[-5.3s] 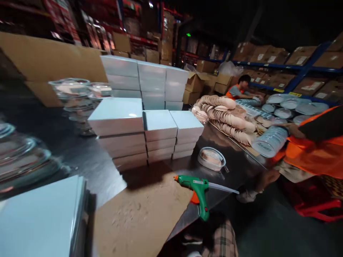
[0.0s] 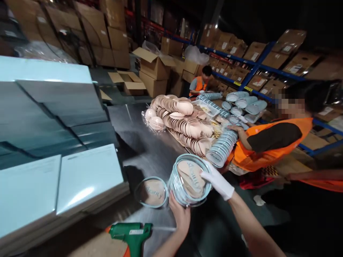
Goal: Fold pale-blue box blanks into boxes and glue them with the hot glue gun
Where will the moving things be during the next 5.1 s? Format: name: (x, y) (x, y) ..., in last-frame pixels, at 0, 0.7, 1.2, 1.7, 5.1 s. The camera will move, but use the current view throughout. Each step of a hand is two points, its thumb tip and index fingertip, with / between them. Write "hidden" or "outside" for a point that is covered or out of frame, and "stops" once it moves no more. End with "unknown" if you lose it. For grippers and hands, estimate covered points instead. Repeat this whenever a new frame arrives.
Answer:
tall stack of clear round cases: (190, 180) (179, 190) (171, 206) (163, 225) (163, 225)
left hand: (184, 202)/(171, 192) (160, 212)/(163, 196) unknown
right hand: (198, 170)/(195, 160) (178, 181)/(180, 175) unknown

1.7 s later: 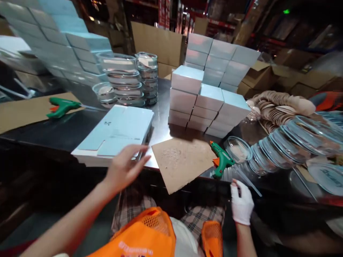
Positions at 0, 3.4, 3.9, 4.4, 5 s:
green hot glue gun: (221, 157) (221, 157) (221, 157) (221, 157) (228, 162)
pale-blue folding box: hidden hidden (200, 192) (199, 201) (194, 190)

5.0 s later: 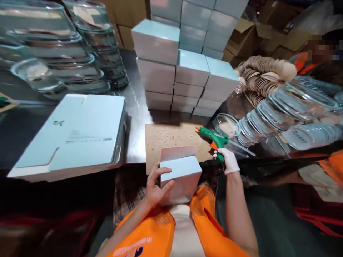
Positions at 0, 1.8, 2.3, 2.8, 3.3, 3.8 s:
pale-blue folding box: (180, 177) (177, 189) (184, 204) (186, 201) (207, 181) (197, 183)
left hand: (172, 180)/(169, 173) (166, 178)/(162, 172) (171, 188)/(166, 179) (173, 177)/(175, 177) (166, 179)/(169, 175) (188, 200)/(182, 172)
right hand: (216, 148)/(217, 151) (212, 137)/(209, 147) (191, 167)/(188, 161) (197, 186)/(191, 179) (230, 202)/(222, 201) (216, 129)/(221, 116)

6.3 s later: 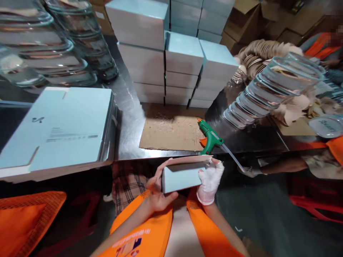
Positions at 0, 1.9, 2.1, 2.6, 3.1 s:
pale-blue folding box: (185, 176) (179, 173) (179, 173) (183, 177) (176, 182)
left hand: (174, 193)/(165, 178) (172, 171)/(170, 165) (171, 171)/(169, 165) (171, 174)/(169, 168) (171, 175)/(172, 174)

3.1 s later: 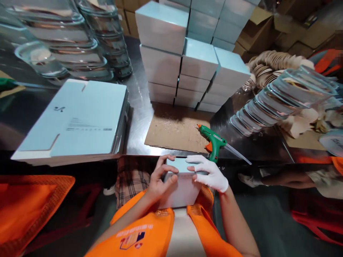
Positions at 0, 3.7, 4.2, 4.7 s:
pale-blue folding box: (181, 182) (198, 30) stops
pale-blue folding box: hidden (147, 199) (175, 173) (175, 178)
left hand: (176, 174)/(176, 173) (139, 208)/(151, 178) (162, 192)/(162, 176) (161, 192)/(161, 181)
right hand: (193, 178)/(188, 172) (176, 224)/(172, 214) unknown

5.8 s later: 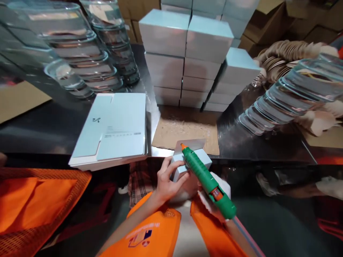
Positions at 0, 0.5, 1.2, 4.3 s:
green hot glue gun: (206, 180) (224, 165) (222, 142) (222, 142)
pale-blue folding box: (186, 170) (187, 171) (191, 174) (257, 128)
left hand: (186, 171)/(184, 164) (180, 170)/(178, 164) (183, 173)/(180, 166) (245, 146)/(232, 119)
right hand: (195, 188)/(201, 187) (213, 175)/(215, 176) (210, 150)/(211, 145) unknown

